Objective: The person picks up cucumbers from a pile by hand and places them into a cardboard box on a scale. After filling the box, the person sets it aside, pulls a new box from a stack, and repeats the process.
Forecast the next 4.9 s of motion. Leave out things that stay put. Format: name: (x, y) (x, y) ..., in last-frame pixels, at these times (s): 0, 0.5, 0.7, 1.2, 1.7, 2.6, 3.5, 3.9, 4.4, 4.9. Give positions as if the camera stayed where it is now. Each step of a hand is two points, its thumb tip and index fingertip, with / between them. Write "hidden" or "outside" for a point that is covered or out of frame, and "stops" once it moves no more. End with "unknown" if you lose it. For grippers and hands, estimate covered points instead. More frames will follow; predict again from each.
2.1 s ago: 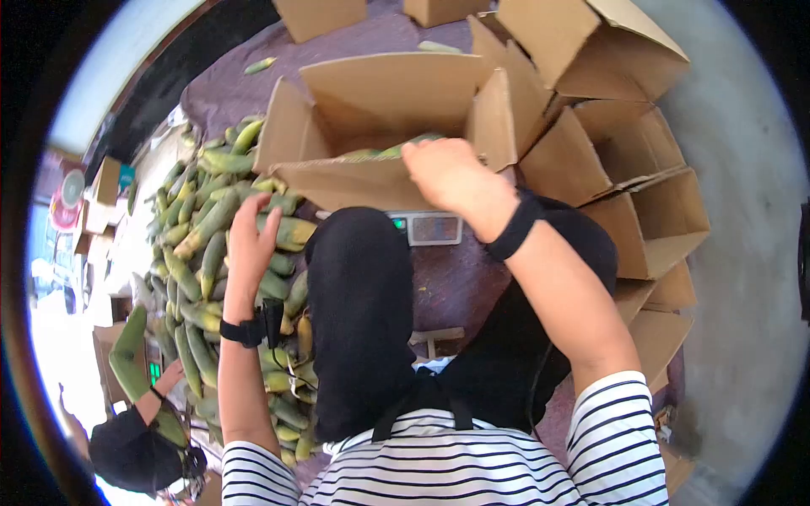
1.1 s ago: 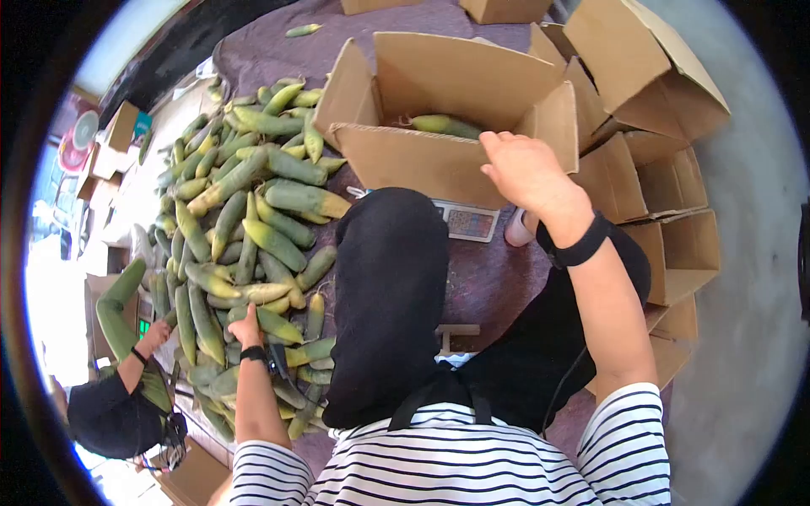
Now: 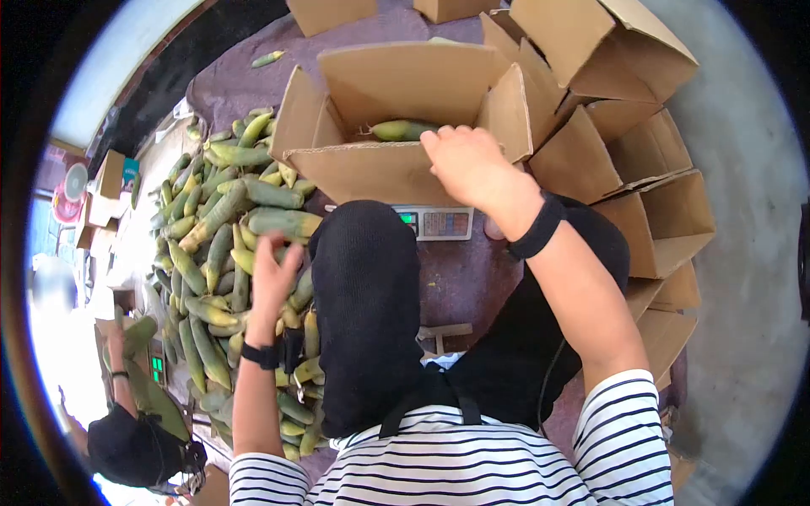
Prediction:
green cucumber: (262, 329) (272, 354) (272, 354) (272, 354) hidden hidden hidden hidden hidden hidden
green cucumber with yellow tip: hidden (239, 403) (237, 404) (251, 372) (303, 91) hidden (363, 135) stops
small pale cucumber: hidden hidden hidden hidden hidden (349, 250) (349, 250) (340, 247) (344, 251) (336, 264)
left hand: (297, 248)/(282, 237) (281, 395)/(265, 383) (256, 400)/(245, 385) (262, 380)/(243, 366) (318, 107)/(290, 64) (280, 274)/(256, 236) (240, 311)/(212, 278) (232, 310)/(205, 284) stops
right hand: (436, 168)/(440, 152) (434, 167)/(431, 145) (434, 166)/(430, 142) (439, 170)/(442, 152) (438, 172)/(440, 152) (446, 153)/(448, 135) (398, 229)/(396, 226) (363, 259)/(363, 249) (352, 259)/(361, 240) (325, 260)/(342, 255)

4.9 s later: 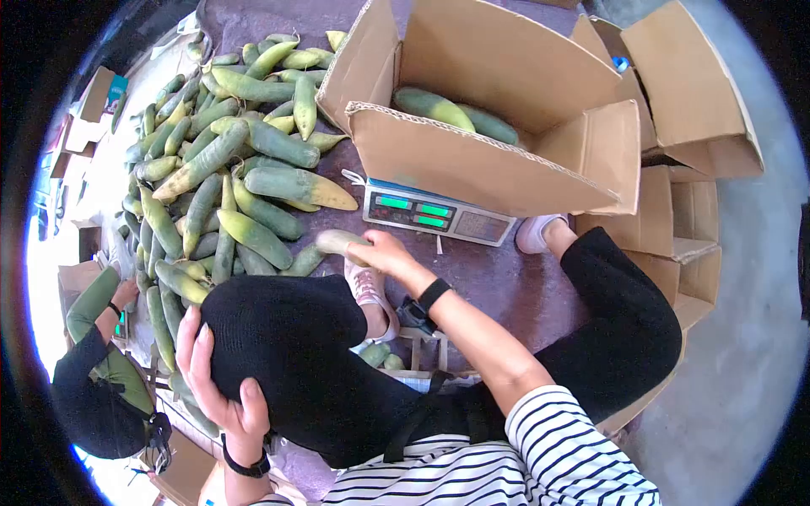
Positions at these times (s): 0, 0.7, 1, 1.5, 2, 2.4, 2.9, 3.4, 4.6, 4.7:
small pale cucumber: (344, 244) (486, 111) (486, 111) (486, 111) (486, 111) (486, 111) (486, 111) hidden hidden hidden
tapered green and yellow cucumber: (181, 283) (181, 283) (181, 283) (181, 283) (177, 284) (178, 278) (245, 235) (514, 132) stops
left hand: (248, 378)/(199, 328) (345, 417)/(304, 375) (303, 332)/(297, 312) (320, 359)/(305, 349) (206, 290)/(187, 299) (201, 278)/(204, 287) (245, 295)/(260, 270) (401, 155)/(403, 100) (323, 323)/(318, 309) (319, 317)/(313, 304)
right hand: (345, 251)/(362, 243) (654, 207)/(656, 168) (646, 219)/(647, 190) (577, 201)/(585, 170) (559, 203)/(568, 164) (555, 209)/(567, 171) (554, 210)/(571, 186) (561, 215)/(577, 190) (593, 221)/(602, 201) (595, 222)/(606, 202)

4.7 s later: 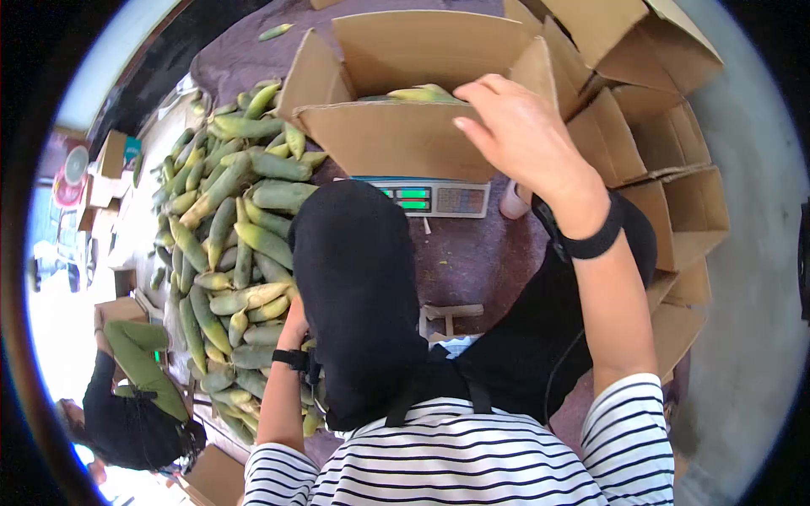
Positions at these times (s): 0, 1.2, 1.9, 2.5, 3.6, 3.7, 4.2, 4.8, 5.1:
open cardboard box: (689, 331) (689, 331) (689, 331) (689, 331) (689, 331) (689, 331) (689, 331) (662, 320) (670, 306)
thick green cucumber: (263, 244) (257, 240) (208, 183) (434, 95) stops
left hand: (321, 297)/(316, 288) (267, 233)/(260, 242) (204, 190)/(186, 181) (373, 91)/(359, 62) (299, 235)/(291, 192) (297, 233)/(287, 197) (286, 238)/(278, 199) (268, 258)/(257, 220) (268, 216)/(262, 165)
right hand: (465, 121)/(472, 103) (448, 114)/(455, 95) (466, 119)/(469, 99) (482, 122)/(493, 108) (494, 107)/(495, 88) (499, 89)/(499, 65) (676, 275)/(698, 259) (636, 315)/(639, 320) (679, 301)/(674, 306)

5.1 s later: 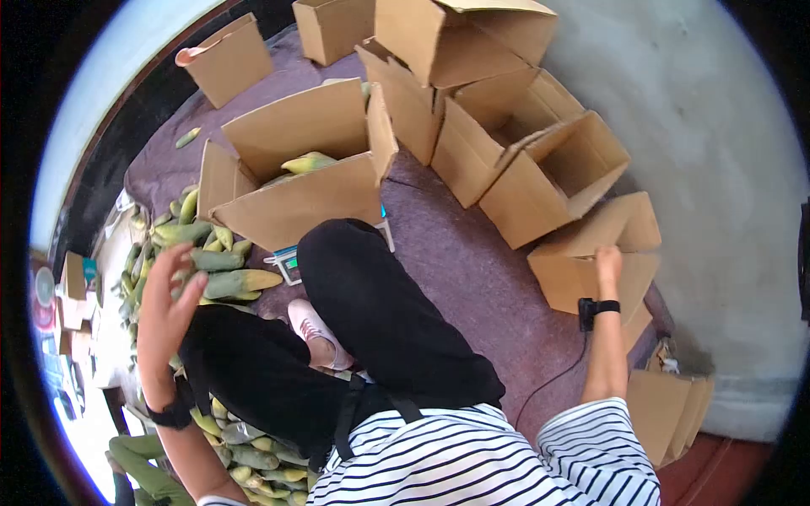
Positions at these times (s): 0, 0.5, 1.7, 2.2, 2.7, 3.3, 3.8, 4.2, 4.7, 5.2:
open cardboard box: (301, 164) (301, 164) (296, 161) (363, 158) (569, 357) (561, 434) (561, 434) (561, 434) (561, 434) hidden
open cardboard box: (597, 253) (601, 235) (601, 235) (601, 235) (601, 235) (601, 235) (585, 263) (507, 265) (478, 238) (300, 151)
left hand: (197, 279)/(188, 248) (198, 186)/(189, 184) (219, 185)/(217, 190) (251, 163)/(244, 167) (518, 336)/(519, 328) (413, 284)/(414, 270) (212, 314)/(202, 288) (218, 309)/(206, 282) (218, 312)/(199, 288) (217, 315)/(197, 291)
right hand: (600, 244)/(599, 251) (542, 185)/(539, 182) (372, 127)/(387, 134) (471, 172)/(473, 179) (604, 410)/(610, 409) (647, 355)/(651, 348) (567, 296)/(572, 298) (487, 294)/(492, 268) (477, 302)/(486, 292) (299, 198)/(307, 189)

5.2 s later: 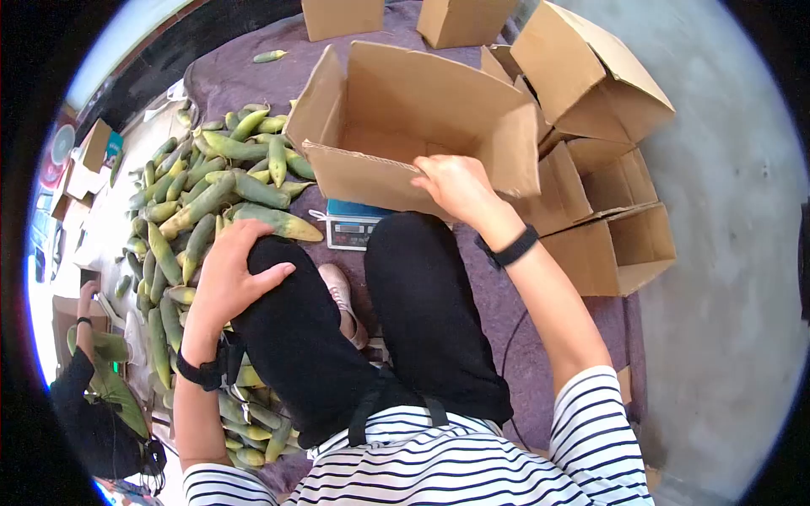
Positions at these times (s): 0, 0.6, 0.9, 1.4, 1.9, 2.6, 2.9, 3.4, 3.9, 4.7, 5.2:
open cardboard box: (415, 126) (392, 141) stops
large dark green cucumber: hidden hidden hidden hidden hidden (273, 239) (289, 256) (291, 259) (196, 196) (396, 170) (396, 170)
left hand: (283, 268)/(266, 230) (283, 263)/(266, 229) (284, 267)/(267, 235) (285, 269)/(264, 237) (254, 270)/(242, 258) (268, 303)/(259, 305) (278, 263)/(281, 279) (271, 257)/(270, 265) (162, 241)/(150, 236) (384, 132)/(371, 121) (272, 283)/(259, 276)
right hand: (417, 179)/(427, 173) (475, 137)/(479, 96) unknown

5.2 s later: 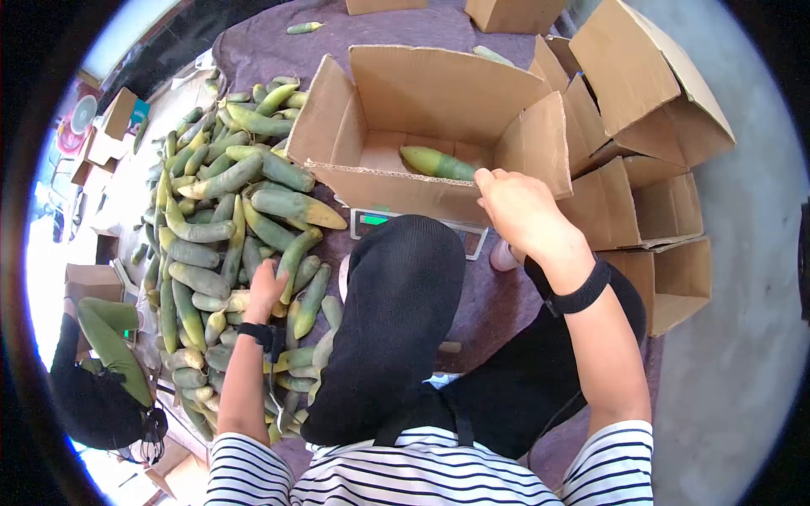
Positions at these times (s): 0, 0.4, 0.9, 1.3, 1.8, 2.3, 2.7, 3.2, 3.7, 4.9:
curved green cucumber: (295, 259) (298, 255) (284, 268) (275, 147) (392, 175) stops
pale-ended cucumber: (221, 301) (221, 301) (221, 301) (221, 301) (221, 301) (221, 301) (221, 301) (234, 310) (199, 272) (429, 165)
green and yellow cucumber: (252, 257) (252, 257) (252, 257) (252, 257) (252, 257) (252, 257) (252, 257) (252, 257) (252, 257) (280, 281)
left hand: (286, 273)/(274, 264) (292, 281)/(276, 267) (280, 281)/(287, 285) (255, 226)/(230, 186) (285, 169)/(284, 146) (292, 335)/(280, 321) (261, 299)/(261, 295) (269, 327)/(270, 313) (176, 306)/(153, 283) (315, 321)/(303, 307)

